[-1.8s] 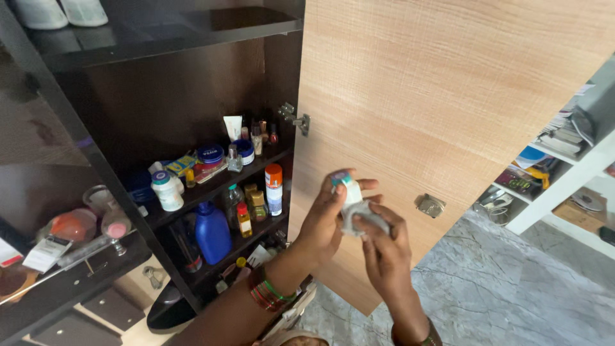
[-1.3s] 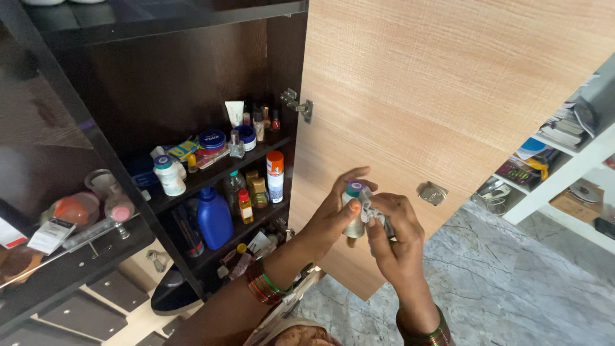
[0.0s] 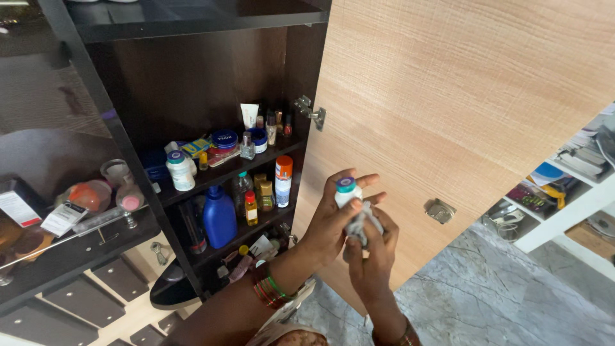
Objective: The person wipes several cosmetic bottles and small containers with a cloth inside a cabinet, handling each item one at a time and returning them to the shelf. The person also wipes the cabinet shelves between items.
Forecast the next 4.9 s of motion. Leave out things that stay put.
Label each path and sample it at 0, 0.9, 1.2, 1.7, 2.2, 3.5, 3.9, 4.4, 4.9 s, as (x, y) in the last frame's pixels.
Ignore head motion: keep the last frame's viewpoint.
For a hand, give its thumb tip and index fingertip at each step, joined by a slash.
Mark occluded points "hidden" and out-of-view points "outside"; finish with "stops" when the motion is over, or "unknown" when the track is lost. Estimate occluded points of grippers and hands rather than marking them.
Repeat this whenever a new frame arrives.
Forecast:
white powder bottle with teal cap: (349, 200) (362, 208) (353, 196) (370, 233) (365, 221) (360, 217) (355, 219) (354, 215) (317, 204)
grey cloth: (361, 225) (364, 243) (394, 220) (383, 231) (405, 222) (401, 233) (387, 218) (387, 224) (364, 219)
left hand: (355, 200)/(354, 170) (378, 217)/(374, 194) (369, 210)/(363, 186) (381, 248)/(375, 224) (379, 238)/(375, 210) (370, 232)/(362, 203) (372, 232)/(361, 205) (357, 219)/(362, 203) (301, 199)/(324, 186)
right hand: (354, 235)/(360, 217) (372, 224)/(366, 214) (396, 218)/(399, 201) (398, 219)/(379, 214) (399, 225)/(399, 214) (402, 233)/(391, 216) (381, 226)/(370, 216) (378, 227)/(381, 211) (373, 224)/(377, 200)

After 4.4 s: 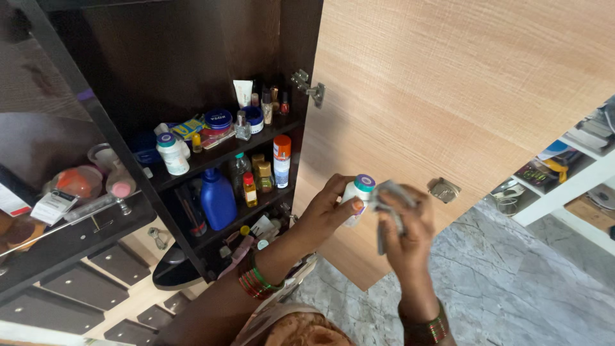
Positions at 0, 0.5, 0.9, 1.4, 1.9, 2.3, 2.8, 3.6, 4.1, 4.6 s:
white powder bottle with teal cap: (357, 198) (315, 188) (273, 192) (222, 188) (161, 182) (109, 112) outside outside outside outside
grey cloth: (390, 208) (366, 202) (292, 219) (255, 208) (184, 216) (150, 167) outside outside outside outside
left hand: (359, 202)/(364, 185) (301, 182)/(325, 169) (262, 185)/(295, 183) (213, 192)/(247, 181) (160, 194)/(187, 165) (154, 158)/(132, 81) (132, 39)/(139, 26) outside outside outside
right hand: (381, 210)/(385, 194) (376, 207)/(380, 182) (290, 226)/(298, 205) (252, 219)/(258, 195) (169, 213)/(185, 166) (139, 147)/(140, 115) outside outside outside outside

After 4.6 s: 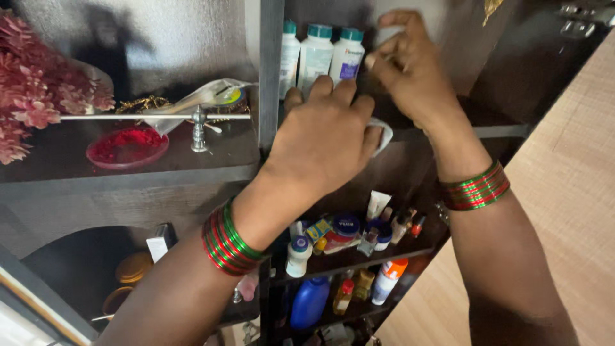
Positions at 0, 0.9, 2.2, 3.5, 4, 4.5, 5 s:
grey cloth: (381, 136) (392, 208) (335, 248) (340, 328) outside outside outside
white powder bottle with teal cap: (299, 256) (299, 256) (299, 256) (330, 295) (370, 331) outside outside
left hand: (376, 133)/(357, 114) (380, 232)/(392, 178) (300, 220)/(271, 139) (295, 307)/(312, 277) outside/(356, 332) outside/(389, 339) outside
right hand: (365, 58)/(380, 18) (342, 227)/(382, 202) (331, 240)/(341, 228) (335, 308)/(344, 293) outside/(378, 345) outside outside

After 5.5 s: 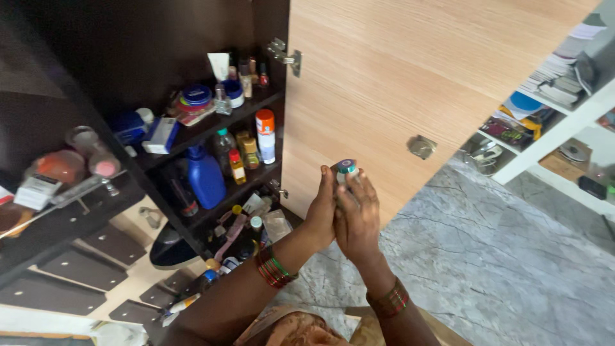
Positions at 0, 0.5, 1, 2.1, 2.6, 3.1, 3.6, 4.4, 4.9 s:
grey cloth: (352, 197) (406, 189) (415, 187) (383, 192) (401, 176) (392, 179) (386, 161) (377, 164) (387, 161)
white powder bottle with teal cap: (346, 181) (382, 193) (388, 206) (369, 174) (372, 191) (355, 183) (356, 168) (347, 174) (366, 175)
left hand: (321, 171)/(352, 164) (370, 180)/(385, 173) (381, 183)/(396, 185) (384, 176)/(370, 151) (381, 210)/(372, 185) (366, 183)/(353, 148) (362, 180)/(352, 162) (351, 187)/(349, 162) (357, 176)/(366, 177)
right hand: (340, 204)/(340, 183) (407, 192)/(414, 167) (414, 195)/(422, 166) (376, 192)/(388, 175) (403, 176)/(404, 162) (378, 172)/(386, 167) (382, 153)/(378, 154) (365, 162)/(370, 158) (392, 171)/(391, 146)

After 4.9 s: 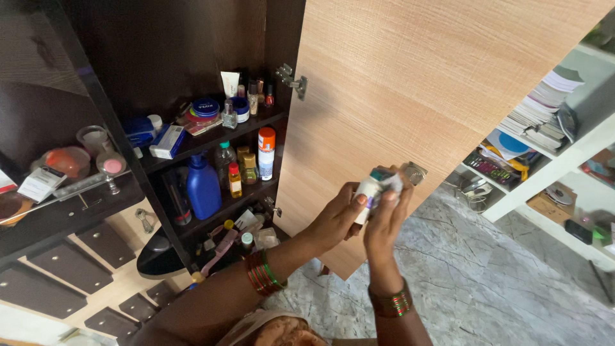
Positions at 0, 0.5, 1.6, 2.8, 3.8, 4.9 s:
grey cloth: (389, 183) (357, 207) (331, 196) (240, 88) outside outside
white powder bottle with teal cap: (367, 196) (350, 184) (306, 192) (208, 29) outside outside
left hand: (360, 195)/(367, 197) (336, 186)/(352, 185) (317, 209)/(319, 175) (204, 53)/(190, 2) (184, 2)/outside outside
right hand: (393, 192)/(392, 170) (350, 210)/(376, 183) (341, 191)/(326, 181) (219, 61)/(219, 21) outside outside

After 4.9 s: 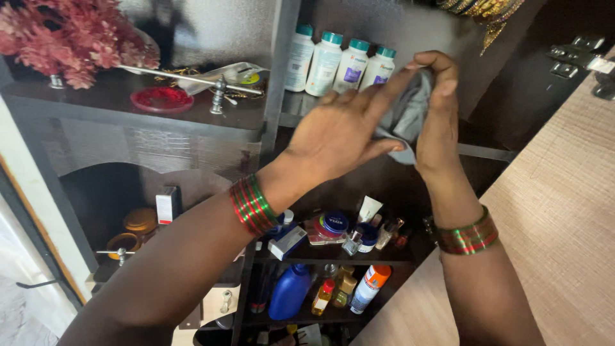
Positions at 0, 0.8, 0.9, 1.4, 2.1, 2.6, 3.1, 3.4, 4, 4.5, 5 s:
grey cloth: (407, 113) (329, 180) (323, 183) (327, 183) (336, 180) (335, 174) (335, 173) (335, 173) (336, 173) (338, 172) (342, 178)
left hand: (404, 149)/(409, 62) (327, 172)/(334, 172) (326, 167)/(336, 168) (326, 165)/(339, 165) (319, 166)/(345, 157) (325, 163)/(347, 157) (325, 162)/(344, 158) (325, 162)/(345, 157) (328, 164)/(344, 159) (330, 161)/(348, 155) (328, 168)/(350, 162)
right hand: (451, 85)/(420, 62) (334, 50)/(327, 22) (330, 49)/(321, 16) (318, 57)/(317, 38) (340, 47)/(315, 23) (342, 29)/(334, 13) (301, 45)/(301, 26) (302, 46)/(306, 19) (308, 45)/(307, 32) (319, 43)/(310, 6) (334, 29)/(325, 7)

